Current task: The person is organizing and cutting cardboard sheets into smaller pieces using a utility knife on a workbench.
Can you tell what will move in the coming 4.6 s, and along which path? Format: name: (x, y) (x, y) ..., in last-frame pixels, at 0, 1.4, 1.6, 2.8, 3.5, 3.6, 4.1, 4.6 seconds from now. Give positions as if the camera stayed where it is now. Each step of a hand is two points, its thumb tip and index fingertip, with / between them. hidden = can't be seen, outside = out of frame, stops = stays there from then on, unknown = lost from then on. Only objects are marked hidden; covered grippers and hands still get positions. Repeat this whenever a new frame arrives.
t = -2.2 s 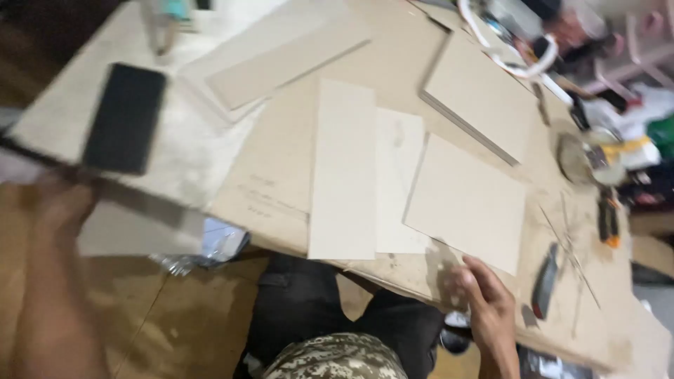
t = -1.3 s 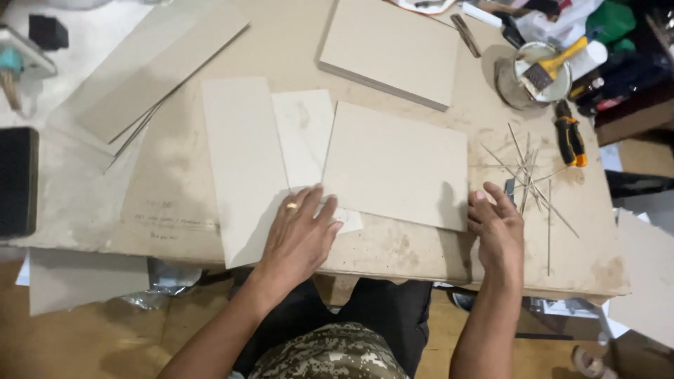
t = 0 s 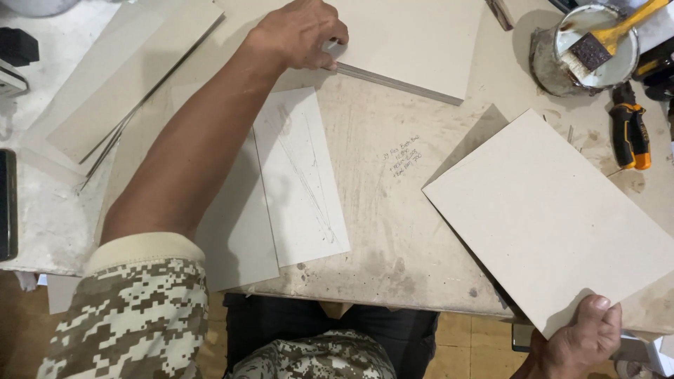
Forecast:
rectangular cardboard sheets: (553, 219) (550, 219) (551, 220) (507, 185) (334, 222) (330, 225) (509, 158) (501, 222)
rectangular cardboard sheets: (405, 40) (408, 43) (409, 44) (347, 96) (303, 216) (300, 218) hidden hidden
left hand: (332, 68)/(338, 44) (330, 45)/(321, 42) (325, 39)/(318, 46) (338, 141)/(350, 139) (342, 336)/(343, 334) (339, 342)/(344, 336) (352, 208)/(300, 134) (433, 235)/(425, 166)
right hand: (601, 296)/(581, 321) (602, 299)/(582, 329) (604, 295)/(582, 290) (600, 240)/(577, 245) (473, 169)/(519, 151) (493, 218)/(446, 240) (491, 246)/(501, 224) (518, 272)/(554, 227)

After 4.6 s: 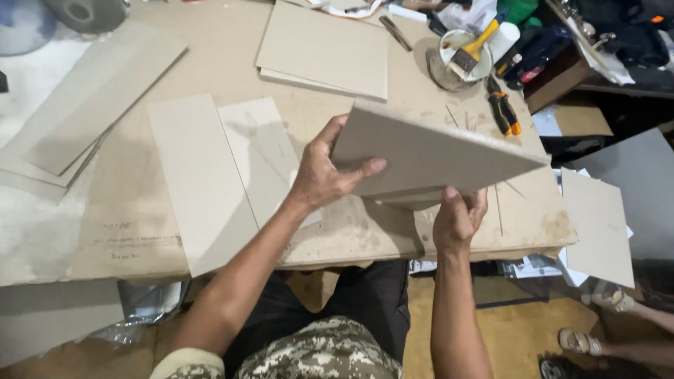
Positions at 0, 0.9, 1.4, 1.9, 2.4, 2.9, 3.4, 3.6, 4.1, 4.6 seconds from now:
rectangular cardboard sheets: (427, 158) (420, 154) (421, 151) (401, 155) (399, 155) (424, 136) (418, 131) (401, 139) (385, 149) (401, 131)
left hand: (384, 171)/(369, 125) (380, 147)/(383, 122) (378, 143)/(376, 120) (366, 154)/(363, 127) (370, 157)/(371, 135) (372, 149)/(376, 126) (368, 143)/(362, 116) (368, 138)/(338, 97) (358, 141)/(324, 94) (362, 140)/(327, 81)
right hand: (445, 190)/(460, 156) (444, 176)/(456, 150) (445, 169)/(443, 166) (434, 174)/(432, 165) (424, 176)/(450, 149) (435, 180)/(439, 178) (443, 177)/(448, 177) (429, 158)/(435, 139) (417, 161)/(420, 152) (429, 167)/(461, 178)

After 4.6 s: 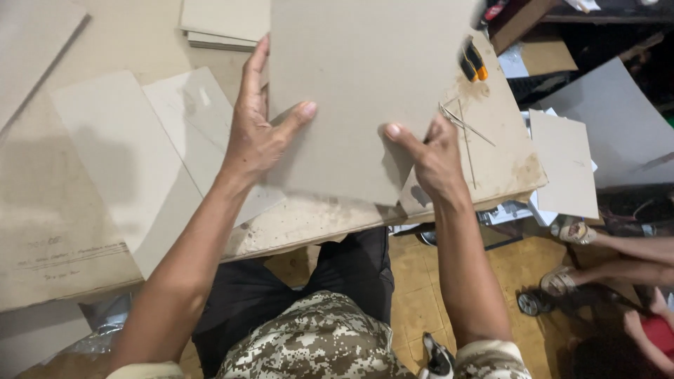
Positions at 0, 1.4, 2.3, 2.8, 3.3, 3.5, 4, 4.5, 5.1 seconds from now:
rectangular cardboard sheets: (358, 89) (389, 92) (357, 106) (352, 107) (343, 153) (342, 192) (331, 196) (338, 196) (424, 99)
left hand: (314, 105)/(262, 37) (331, 114)/(294, 55) (318, 119)/(273, 57) (315, 120)/(272, 59) (306, 151)/(298, 118) (310, 174)/(315, 141) (303, 179)/(309, 154) (310, 176)/(316, 149) (359, 107)/(359, 70)
right hand: (394, 126)/(430, 134) (409, 135)/(412, 132) (391, 133)/(390, 112) (388, 135)/(394, 121) (363, 202)/(376, 171) (347, 239)/(358, 204) (338, 239)/(344, 221) (338, 243)/(349, 217) (405, 172)/(416, 215)

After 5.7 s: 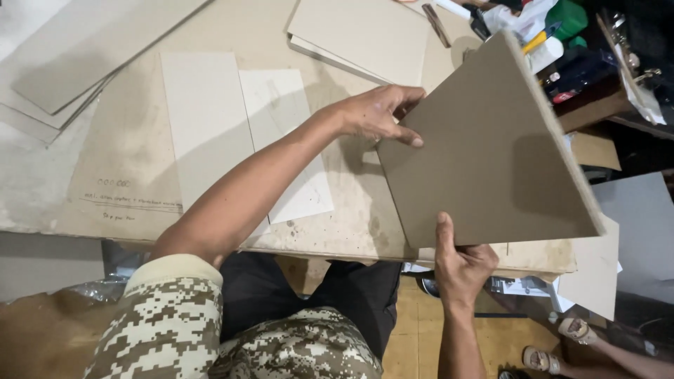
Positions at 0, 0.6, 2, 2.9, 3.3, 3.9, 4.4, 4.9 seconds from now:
rectangular cardboard sheets: (487, 158) (482, 158) (447, 166) (441, 157) (431, 152) (241, 186) (215, 158) (223, 151)
left hand: (419, 146)/(428, 121) (416, 144)/(417, 124) (400, 161)/(402, 96) (386, 156)/(386, 87) (382, 141)/(374, 88) (218, 146)/(221, 119) (198, 119)/(206, 91) (213, 113)/(221, 92)
right hand: (445, 224)/(437, 238) (444, 222)/(438, 242) (457, 209)/(462, 182) (447, 199)/(452, 200) (433, 197)/(432, 199) (231, 289)/(222, 269) (213, 257)/(194, 230) (235, 242)/(207, 218)

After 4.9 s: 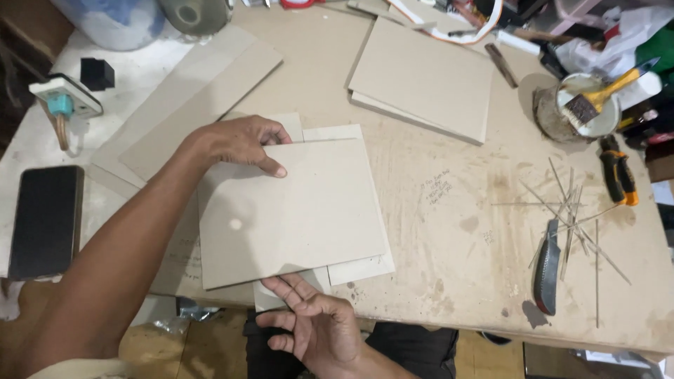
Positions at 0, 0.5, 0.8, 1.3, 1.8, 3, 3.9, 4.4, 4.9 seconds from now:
rectangular cardboard sheets: (291, 213) (290, 207) (289, 208) (286, 210) (286, 212) (282, 203) (262, 209) (284, 207) (286, 207)
left hand: (283, 175)/(288, 151) (283, 175)/(287, 146) (282, 175)/(286, 150) (282, 176)/(280, 148) (281, 179)/(275, 153) (205, 279)/(200, 265) (215, 222)/(170, 189) (219, 223)/(212, 209) (218, 222)/(214, 210)
right hand: (303, 310)/(275, 279) (301, 326)/(275, 292) (299, 257)/(301, 228) (295, 227)/(305, 184) (291, 232)/(304, 186) (295, 227)/(307, 184) (299, 230)/(296, 188) (339, 177)/(363, 167) (344, 176)/(360, 167)

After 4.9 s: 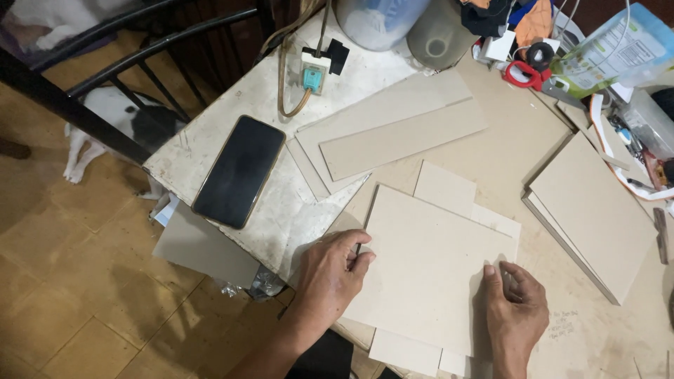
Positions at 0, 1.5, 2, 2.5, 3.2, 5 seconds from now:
rectangular cardboard sheets: (427, 268) (420, 269) (424, 265) (423, 264) (430, 279) (600, 317)
left hand: (371, 254)/(368, 238) (351, 282)/(355, 249) (353, 296)/(382, 208) (345, 306)/(381, 217) (345, 305)/(381, 216) (513, 280)/(516, 187)
right hand: (490, 268)/(503, 266) (473, 265)/(487, 261) (472, 271)/(493, 261) (472, 271)/(491, 263) (359, 292)/(374, 249) (549, 370)/outside

